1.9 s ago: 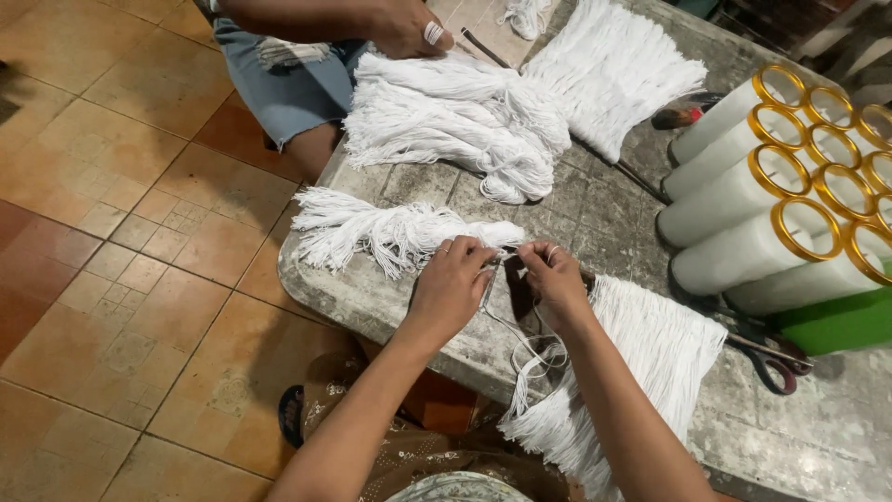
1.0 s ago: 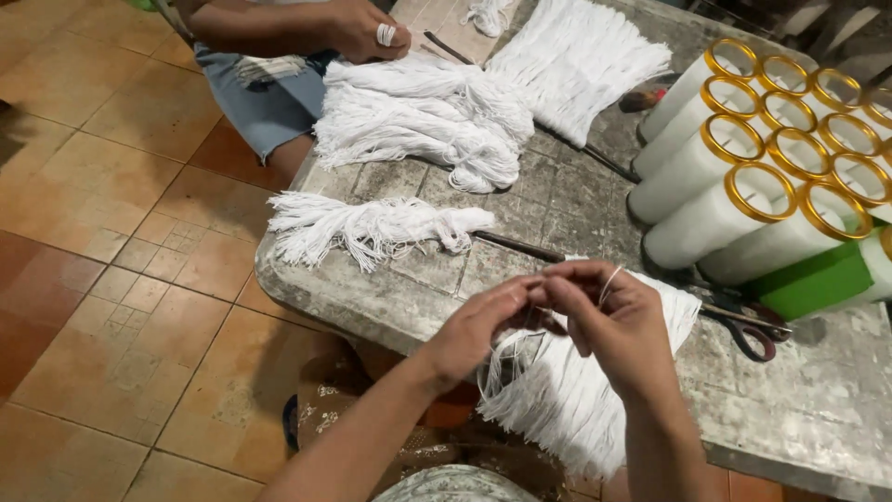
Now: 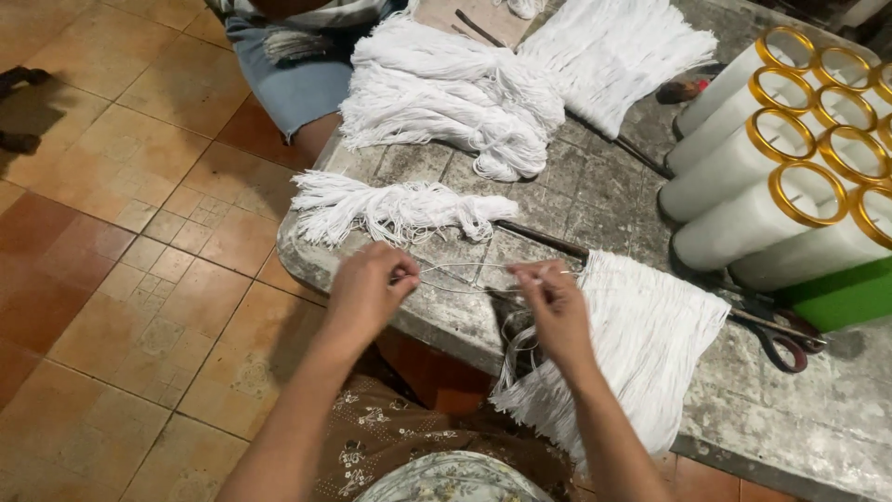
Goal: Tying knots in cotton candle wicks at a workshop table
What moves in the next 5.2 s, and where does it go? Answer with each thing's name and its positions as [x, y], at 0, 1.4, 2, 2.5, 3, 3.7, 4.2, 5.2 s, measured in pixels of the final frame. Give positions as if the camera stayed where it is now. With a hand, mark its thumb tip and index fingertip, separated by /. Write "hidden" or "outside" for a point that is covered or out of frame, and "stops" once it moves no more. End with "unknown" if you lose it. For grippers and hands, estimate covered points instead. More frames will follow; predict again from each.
white cotton wick strands: [467, 276] [484, 289] [483, 281] [543, 268] [507, 297] [497, 292] [509, 316] [535, 300]
left hand: [413, 288]/[410, 282] [481, 297]/[478, 282] [468, 273]/[480, 253] [425, 264]/[425, 264] [500, 288]/[494, 285] [496, 320]/[503, 326] [504, 309]/[510, 298] [527, 298]/[528, 292]
right hand: [519, 277]/[506, 274] [474, 302]/[477, 291] [483, 302]/[478, 295] [675, 264]/[663, 261] [493, 298]/[496, 288] [495, 278]/[488, 263] [525, 325]/[524, 306] [544, 307]/[543, 307]

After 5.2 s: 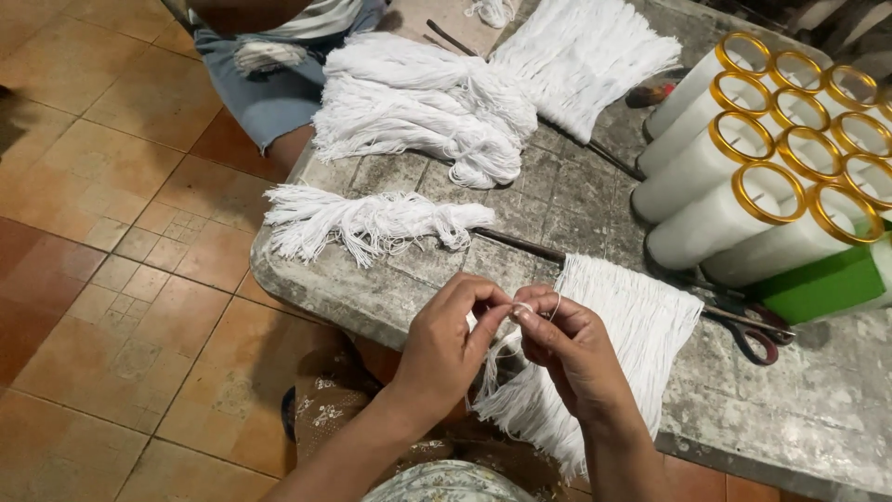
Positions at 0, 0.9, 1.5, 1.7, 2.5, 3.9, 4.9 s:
white cotton wick strands: [514, 311] [504, 314] [499, 308] [499, 306] [495, 310] [519, 311] [493, 247]
left hand: [506, 310]/[507, 303] [483, 302]/[478, 292] [495, 305]/[494, 289] [490, 296]/[489, 270] [491, 297]/[491, 298] [511, 322]/[504, 320] [434, 235]/[443, 221]
right hand: [524, 317]/[523, 318] [524, 308]/[518, 320] [501, 326]/[497, 323] [504, 322]/[500, 320] [501, 323]/[493, 320] [566, 267]/[531, 249] [481, 242]/[475, 248]

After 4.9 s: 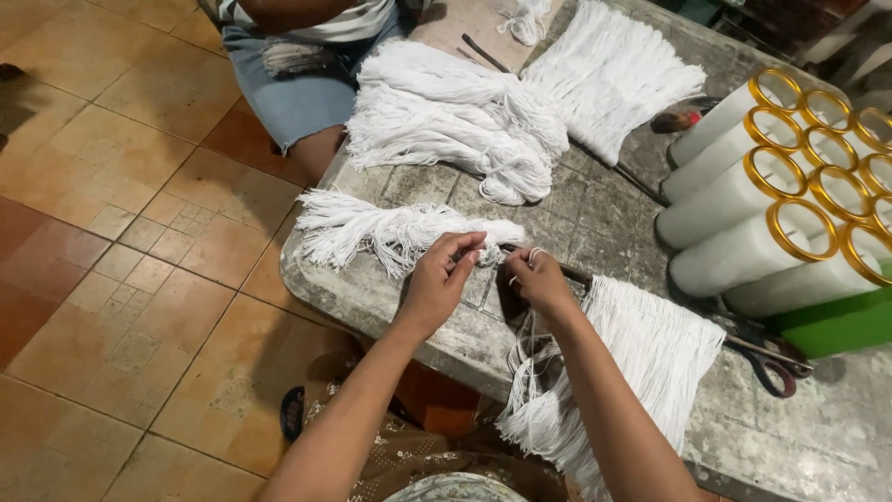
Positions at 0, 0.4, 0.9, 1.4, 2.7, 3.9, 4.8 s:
white cotton wick strands: [524, 265] [515, 259] [516, 261] [520, 266] [564, 302] [487, 289] [526, 331]
left hand: [475, 252]/[484, 239] [473, 257]/[487, 243] [490, 272]/[509, 249] [499, 268]/[503, 265] [466, 303]/[488, 291] [427, 258]/[440, 238] [504, 326]/[519, 350]
right hand: [512, 259]/[505, 264] [494, 264]/[497, 264] [512, 259]/[524, 258] [502, 271]/[503, 269] [680, 304]/[690, 301] [474, 295]/[475, 291] [557, 269]/[562, 256]

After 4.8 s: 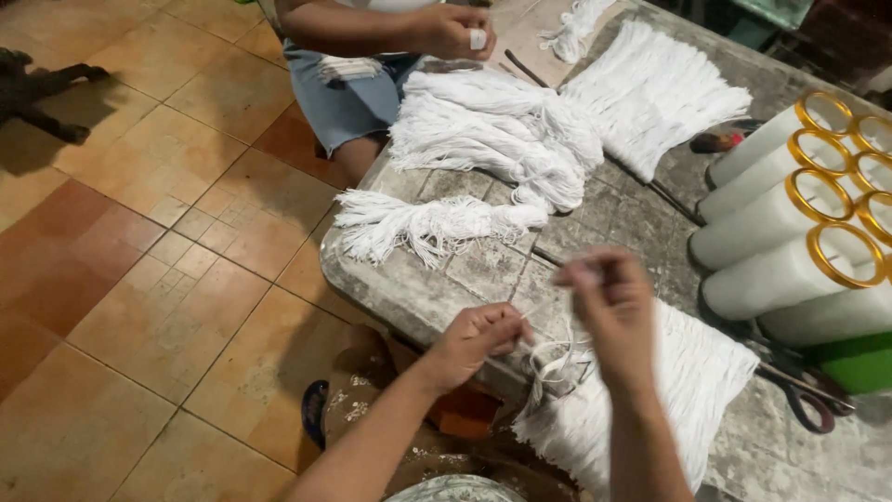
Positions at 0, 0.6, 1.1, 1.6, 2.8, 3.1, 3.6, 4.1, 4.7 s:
white cotton wick strands: [544, 323] [541, 309] [545, 320] [569, 341] [583, 323] [580, 317] [589, 322] [567, 337] [577, 344]
left hand: [523, 317]/[536, 341] [523, 318]/[526, 311] [535, 347]/[538, 350] [581, 339]/[584, 327] [572, 321]/[576, 313] [575, 323]/[576, 309] [572, 334]/[587, 314] [547, 313]/[546, 316] [579, 340]/[575, 339]
right hand: [578, 267]/[583, 256] [547, 332]/[546, 304] [542, 315]/[537, 306] [590, 345]/[590, 322] [580, 334]/[580, 333] [582, 328]/[573, 329] [585, 325]/[577, 333] [613, 317]/[592, 319] [599, 322]/[571, 324]

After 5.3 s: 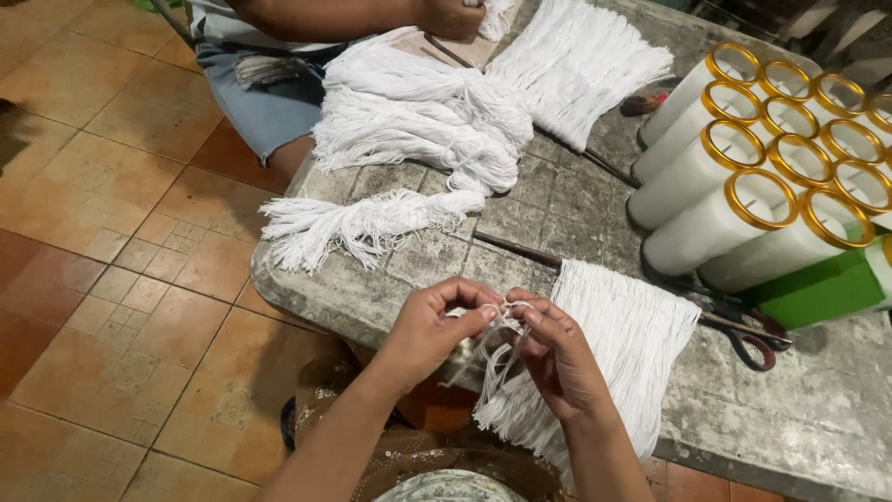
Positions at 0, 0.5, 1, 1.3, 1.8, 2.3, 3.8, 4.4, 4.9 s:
white cotton wick strands: [505, 319] [509, 325] [514, 326] [516, 329] [515, 337] [508, 323] [524, 322] [505, 315] [504, 316]
left hand: [493, 316]/[496, 316] [507, 323]/[508, 318] [502, 324]/[504, 318] [511, 317]/[513, 316] [513, 322]/[516, 318] [499, 305]/[496, 305] [519, 325]/[518, 317] [495, 326]/[497, 324] [492, 331]/[494, 318]
right hand: [527, 311]/[525, 317] [519, 316]/[521, 324] [559, 314]/[521, 298] [525, 318]/[508, 327] [557, 323]/[512, 301] [520, 330]/[521, 336] [531, 303]/[520, 302] [511, 319]/[513, 308] [502, 330]/[497, 315]

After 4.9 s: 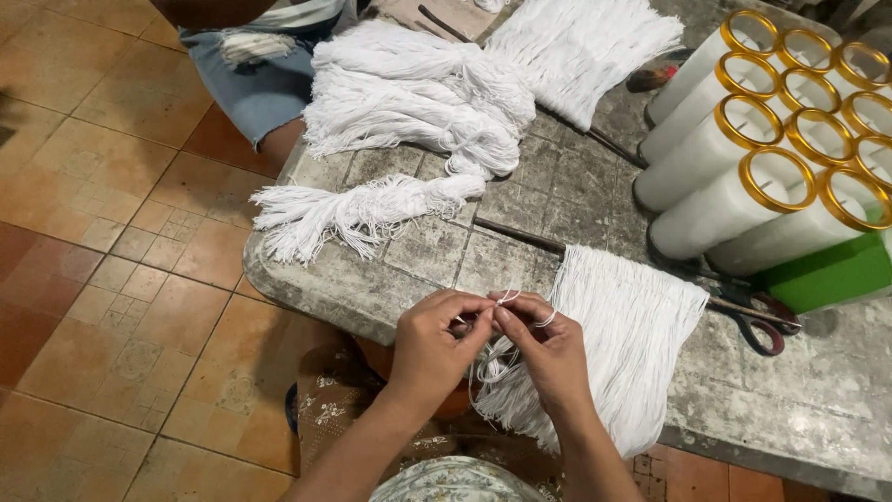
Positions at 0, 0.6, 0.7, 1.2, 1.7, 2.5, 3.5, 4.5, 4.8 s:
white cotton wick strands: [502, 303] [498, 304] [502, 302] [493, 310] [499, 305] [493, 324] [521, 301] [504, 271] [447, 224]
left hand: [489, 318]/[491, 306] [488, 315]/[488, 304] [491, 315]/[494, 307] [477, 307]/[481, 300] [503, 315]/[501, 301] [484, 318]/[488, 306] [469, 325]/[466, 346] [429, 233]/[428, 229] [420, 222]/[431, 216]
right hand: [499, 317]/[494, 301] [498, 315]/[490, 302] [502, 313]/[497, 303] [500, 313]/[495, 319] [502, 316]/[498, 315] [466, 321]/[483, 309] [593, 258]/[567, 236] [523, 242]/[510, 231] [436, 233]/[444, 216]

